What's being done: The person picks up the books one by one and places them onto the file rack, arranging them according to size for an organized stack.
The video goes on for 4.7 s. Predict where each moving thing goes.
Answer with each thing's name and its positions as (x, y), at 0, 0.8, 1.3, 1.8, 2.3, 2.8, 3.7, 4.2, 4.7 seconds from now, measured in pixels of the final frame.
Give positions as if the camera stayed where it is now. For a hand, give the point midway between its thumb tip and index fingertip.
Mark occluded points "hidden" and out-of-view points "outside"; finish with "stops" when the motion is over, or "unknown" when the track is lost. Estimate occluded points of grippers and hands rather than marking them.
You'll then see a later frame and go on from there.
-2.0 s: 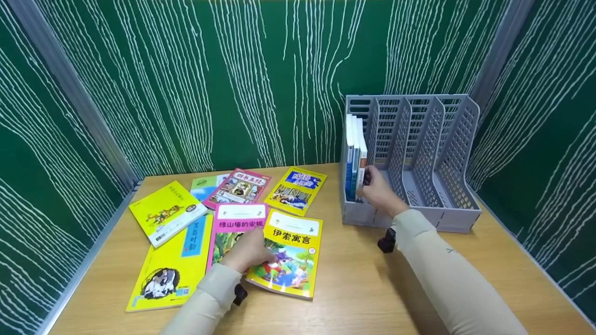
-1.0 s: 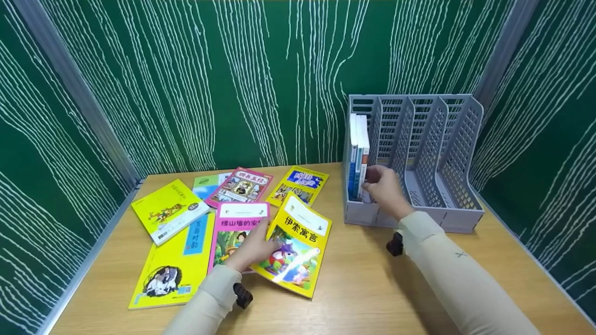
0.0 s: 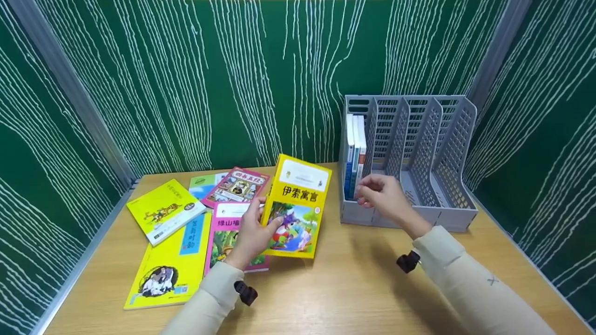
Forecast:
yellow book with colorful cartoon cover: (296, 207) (317, 194) (329, 197) (336, 197) (338, 200) (341, 194) (386, 175) (415, 162) (428, 155)
left hand: (291, 206) (315, 210) (324, 215) (332, 224) (337, 226) (336, 232) (289, 217) (262, 212) (244, 216)
right hand: (369, 186) (350, 194) (348, 194) (350, 194) (357, 199) (371, 192) (419, 177) (450, 167) (462, 166)

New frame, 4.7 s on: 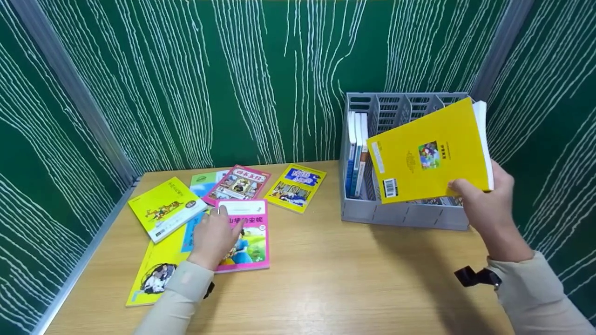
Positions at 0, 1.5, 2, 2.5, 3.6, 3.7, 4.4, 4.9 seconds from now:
yellow book with colorful cartoon cover: (430, 153) (406, 159) (392, 160) (385, 157) stops
left hand: (246, 214) (243, 237) (243, 240) (244, 236) stops
right hand: (465, 164) (427, 160) (409, 158) (400, 153) (389, 162) (389, 167) (409, 194) (406, 203)

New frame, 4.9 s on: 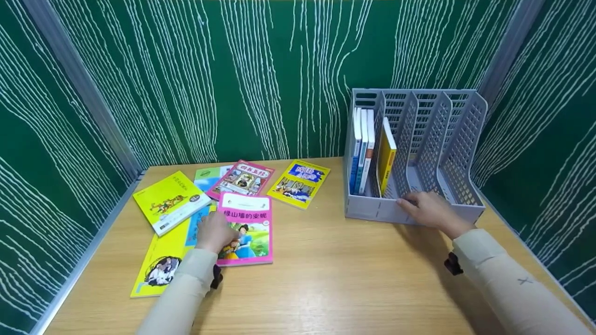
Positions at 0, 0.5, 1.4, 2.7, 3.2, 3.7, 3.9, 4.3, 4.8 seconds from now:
bright pink book with girl on cover: (244, 229) (246, 226) (253, 205) (299, 180) (324, 186) (329, 193) (330, 194) (331, 190) (344, 180)
left hand: (247, 228) (246, 220) (248, 196) (297, 199) (315, 206) (322, 213) (325, 214) (330, 209) (318, 216)
right hand: (411, 200) (411, 201) (411, 204) (367, 189) (349, 188) (348, 186) (350, 187) (360, 187) (379, 177)

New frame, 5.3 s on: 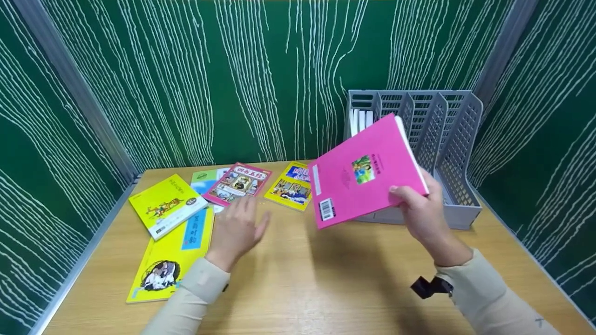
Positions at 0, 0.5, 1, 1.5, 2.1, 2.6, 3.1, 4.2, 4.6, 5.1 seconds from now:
bright pink book with girl on cover: (367, 172) (402, 156) (436, 146) (456, 140) (418, 153) (402, 156) (395, 160) (389, 158) stops
left hand: (278, 205) (243, 201) (215, 204) (191, 210) (178, 218) (177, 222) (174, 223) (171, 218) stops
right hand: (402, 171) (441, 160) (477, 154) (488, 150) (440, 158) (417, 160) (408, 160) (395, 160) stops

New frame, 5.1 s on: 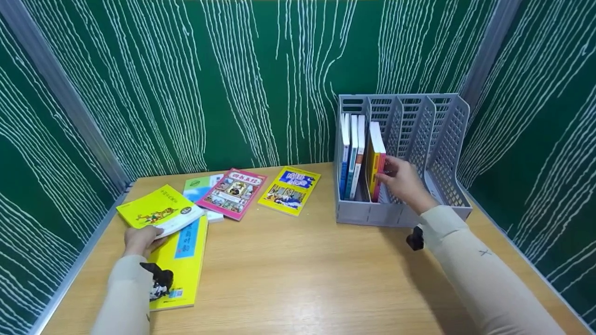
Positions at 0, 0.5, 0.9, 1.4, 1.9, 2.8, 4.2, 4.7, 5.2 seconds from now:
lime-yellow book with deer picture and white band: (160, 211) (157, 211) (152, 207) (158, 191) (175, 183) (224, 173) (307, 190) (325, 188) (333, 181)
left hand: (166, 225) (159, 222) (154, 217) (163, 210) (174, 206) (221, 201) (282, 221) (298, 226) (303, 225)
right hand: (388, 164) (393, 180) (397, 186) (398, 183) (388, 177) (356, 182) (333, 188) (338, 188) (354, 187)

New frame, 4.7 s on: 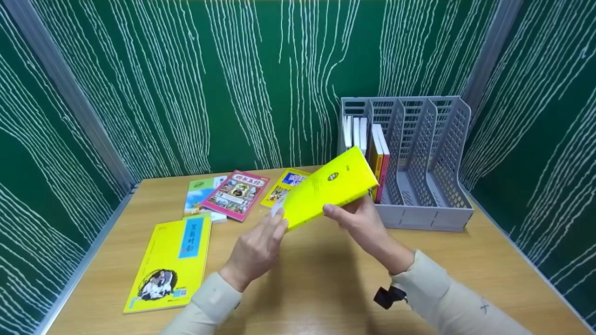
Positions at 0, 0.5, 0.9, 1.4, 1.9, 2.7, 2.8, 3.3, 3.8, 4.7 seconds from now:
lime-yellow book with deer picture and white band: (326, 189) (334, 182) (351, 168) (381, 154) (416, 145) (463, 135) (463, 136) (451, 144) (437, 148) (412, 158)
left hand: (300, 226) (305, 225) (288, 223) (247, 216) (212, 212) (178, 232) (178, 235) (182, 247) (183, 247) (179, 241)
right hand: (340, 189) (355, 188) (370, 182) (400, 171) (431, 160) (479, 146) (476, 147) (461, 151) (450, 151) (424, 160)

